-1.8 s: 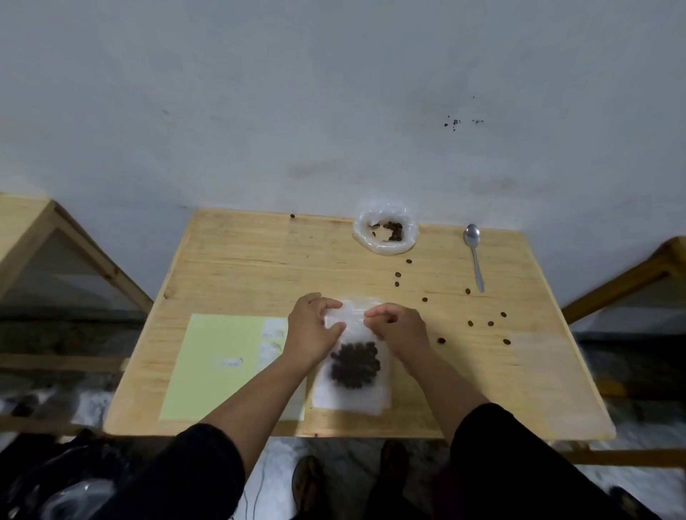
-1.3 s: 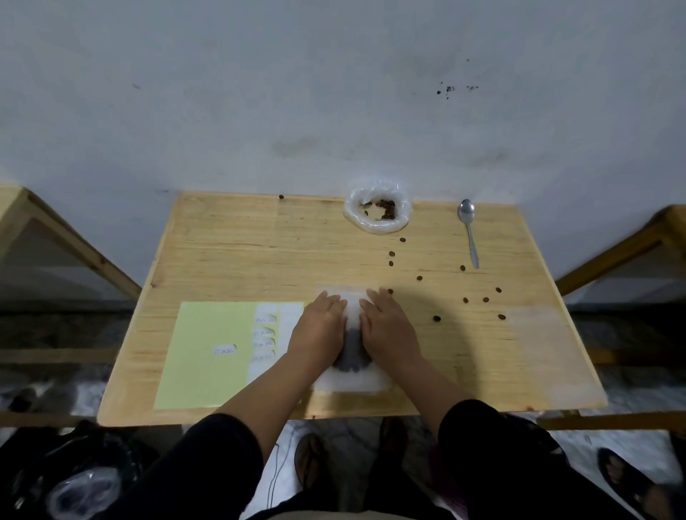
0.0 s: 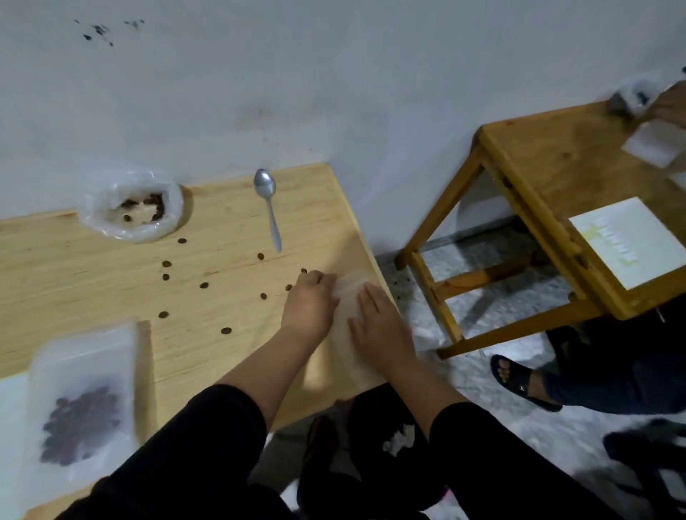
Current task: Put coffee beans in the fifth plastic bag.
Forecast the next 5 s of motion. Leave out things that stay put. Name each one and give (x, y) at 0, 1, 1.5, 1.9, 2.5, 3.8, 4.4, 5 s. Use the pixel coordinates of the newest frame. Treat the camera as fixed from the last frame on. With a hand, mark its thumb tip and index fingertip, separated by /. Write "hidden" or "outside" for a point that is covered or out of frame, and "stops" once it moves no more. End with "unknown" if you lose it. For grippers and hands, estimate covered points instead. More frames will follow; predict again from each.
translucent zip bag: (348, 322) (157, 207) outside outside outside outside (55, 217) (43, 219)
metal spoon: (269, 204) (269, 204) (269, 204) (269, 204) (269, 204) (263, 191) (264, 210) (185, 214)
left hand: (332, 298)/(331, 274) (199, 170)/(194, 165) (38, 181)/(29, 175) (29, 185)/(25, 175) (69, 171)/(76, 164) (103, 222)/(19, 176) (117, 230)/(33, 202) (108, 228)/(52, 203)
right hand: (351, 319)/(363, 305) (213, 193)/(209, 189) (51, 194)/(32, 193) (53, 186)/(49, 188) (108, 174)/(81, 164) (245, 198)/(240, 193) (270, 221)/(264, 216) (191, 220)/(182, 218)

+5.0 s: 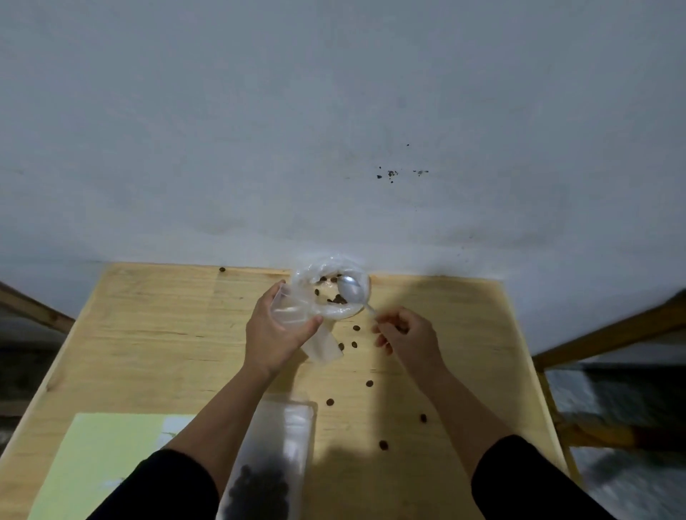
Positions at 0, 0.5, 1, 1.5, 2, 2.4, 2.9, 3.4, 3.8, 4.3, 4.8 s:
translucent zip bag: (303, 319) (307, 314) (311, 307) (317, 312) (319, 310) (319, 310) (322, 312) (322, 315) (321, 317) (328, 311) (328, 314)
metal spoon: (364, 303) (344, 304) (352, 295) (365, 298) (381, 283) (364, 271) (376, 293) (372, 297) (372, 290) (390, 278) (387, 281)
left hand: (322, 317)/(283, 279) (324, 312)/(301, 276) (328, 306)/(310, 266) (339, 320)/(320, 273) (337, 313)/(311, 271) (339, 312)/(309, 269) (347, 321)/(324, 270) (348, 326)/(329, 275) (344, 324)/(321, 280) (351, 317)/(321, 274) (349, 321)/(321, 275)
right hand: (383, 324)/(377, 320) (363, 314)/(353, 318) (370, 292)/(360, 298) (382, 307)/(374, 298) (409, 286)/(395, 282) (396, 255)/(376, 264) (402, 280)/(385, 293) (397, 302)/(382, 302) (394, 299)/(382, 293) (428, 274)/(406, 276) (417, 273)/(401, 280)

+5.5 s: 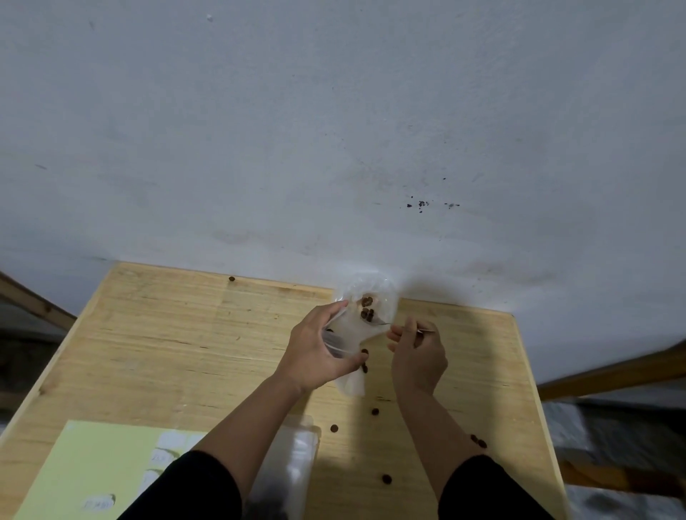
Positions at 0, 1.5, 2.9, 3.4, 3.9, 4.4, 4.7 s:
translucent zip bag: (344, 343) (342, 338) (328, 335) (329, 332) (341, 327) (368, 361) (376, 366)
metal spoon: (393, 326) (402, 331) (408, 315) (373, 300) (391, 328) (457, 347) (455, 343)
left hand: (369, 356)/(347, 300) (364, 349)/(338, 297) (353, 343)/(319, 293) (354, 338)/(324, 280) (371, 339)/(338, 277) (401, 374)/(356, 305) (410, 377)/(362, 309)
right hand: (414, 318)/(406, 320) (435, 332)/(419, 332) (444, 317)/(425, 316) (404, 284)/(382, 294) (412, 373)/(411, 369) (466, 373)/(471, 370) (462, 367)/(468, 371)

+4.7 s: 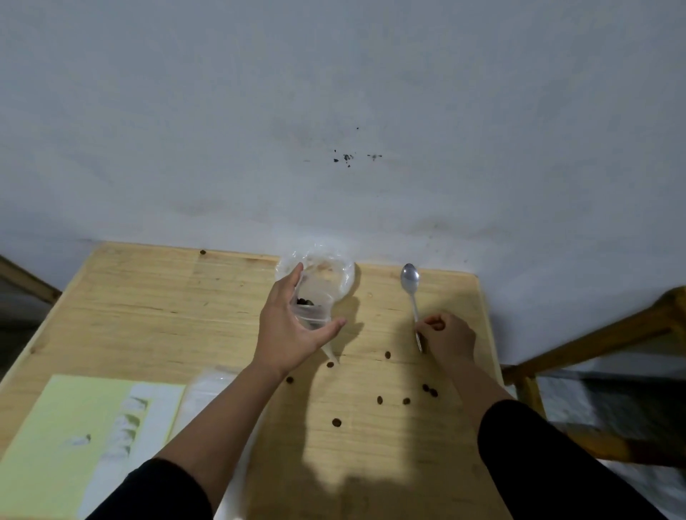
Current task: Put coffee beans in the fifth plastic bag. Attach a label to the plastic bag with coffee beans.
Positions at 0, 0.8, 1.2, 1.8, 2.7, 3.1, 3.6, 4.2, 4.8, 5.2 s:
translucent zip bag: (313, 313) (239, 315) (181, 349) (125, 375) (45, 381) outside outside outside outside outside
small white label sticker: (78, 441) (78, 441) (78, 441) (78, 441) (78, 441) (76, 441) (74, 442) outside outside outside
left hand: (344, 322)/(301, 262) (227, 277)/(214, 240) (134, 287)/(106, 264) (82, 309)/(76, 308) (6, 341)/(5, 323) outside outside outside outside outside
right hand: (416, 322)/(423, 326) (241, 255)/(244, 272) (212, 297)/(211, 294) (124, 324)/(115, 318) (44, 321)/(19, 316) (49, 425)/(79, 410) (83, 434)/(87, 430) outside outside outside

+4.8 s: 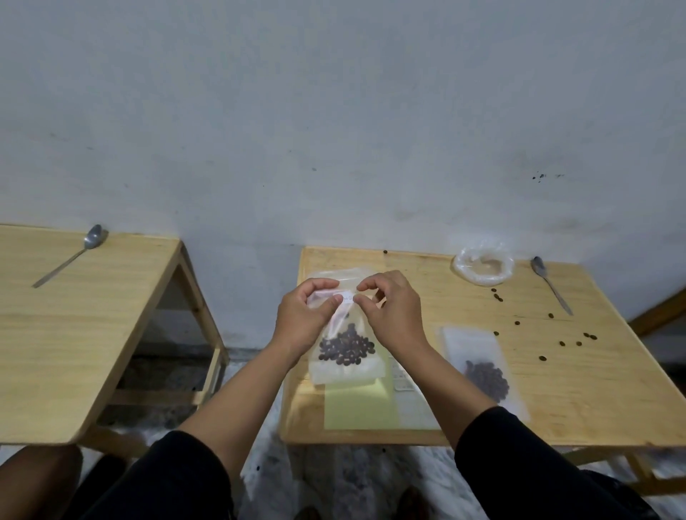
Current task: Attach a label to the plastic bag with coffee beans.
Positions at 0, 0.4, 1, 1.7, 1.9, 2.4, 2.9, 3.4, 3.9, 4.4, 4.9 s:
translucent zip bag with coffee beans: (485, 374) (485, 374) (485, 374) (485, 374) (485, 374) (485, 374) (485, 374) (475, 370) (479, 363) (397, 360) (350, 385)
translucent zip bag: (346, 330) (347, 331) (349, 317) (364, 273) stops
small white label sticker: (343, 297) (338, 296) (351, 286) (364, 262) (363, 266) stops
left hand: (340, 293)/(339, 285) (348, 293)/(347, 285) (337, 277)/(345, 271) (347, 277)/(344, 271) (350, 287)/(346, 279) (357, 289)/(348, 274) (421, 318)/(415, 293) (462, 374)/(455, 354) (469, 352)/(464, 336) (393, 330)/(397, 316) (345, 351)/(349, 339)
right hand: (355, 296)/(357, 291) (344, 297)/(349, 295) (374, 285)/(367, 279) (379, 278)/(377, 275) (381, 287)/(382, 285) (374, 299)/(381, 299) (452, 319)/(464, 301) (488, 377)/(505, 363) (499, 357)/(502, 349) (418, 349)/(416, 344) (416, 382)/(417, 378)

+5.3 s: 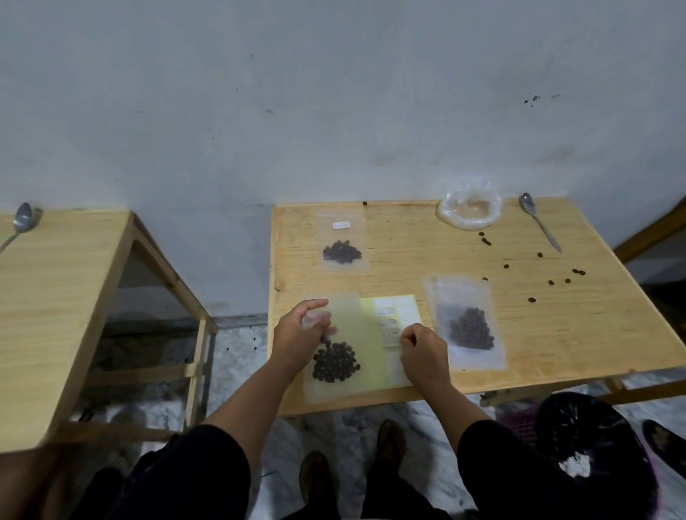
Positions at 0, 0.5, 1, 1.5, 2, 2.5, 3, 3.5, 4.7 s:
translucent zip bag with coffee beans: (334, 352) (351, 306) (349, 299) (359, 312) (352, 315) (354, 318) (349, 282) (349, 238) (345, 230)
small white label sticker: (393, 342) (349, 272) (350, 264) (354, 271) (348, 274) (359, 279) (343, 246) hidden (341, 214)
left hand: (328, 316)/(329, 303) (342, 272)/(343, 248) (339, 260)/(340, 239) (355, 271)/(356, 249) (344, 268)/(350, 252) (344, 268)/(356, 255) (334, 247)/(331, 233) (331, 228)/(326, 217) (356, 239)/(349, 221)
right hand: (410, 345)/(404, 349) (365, 264)/(361, 266) (360, 262)/(360, 255) (358, 272)/(360, 265) (355, 275)/(354, 267) (375, 269)/(372, 268) (369, 275)/(367, 268) (365, 231)/(365, 225) (381, 272)/(382, 248)

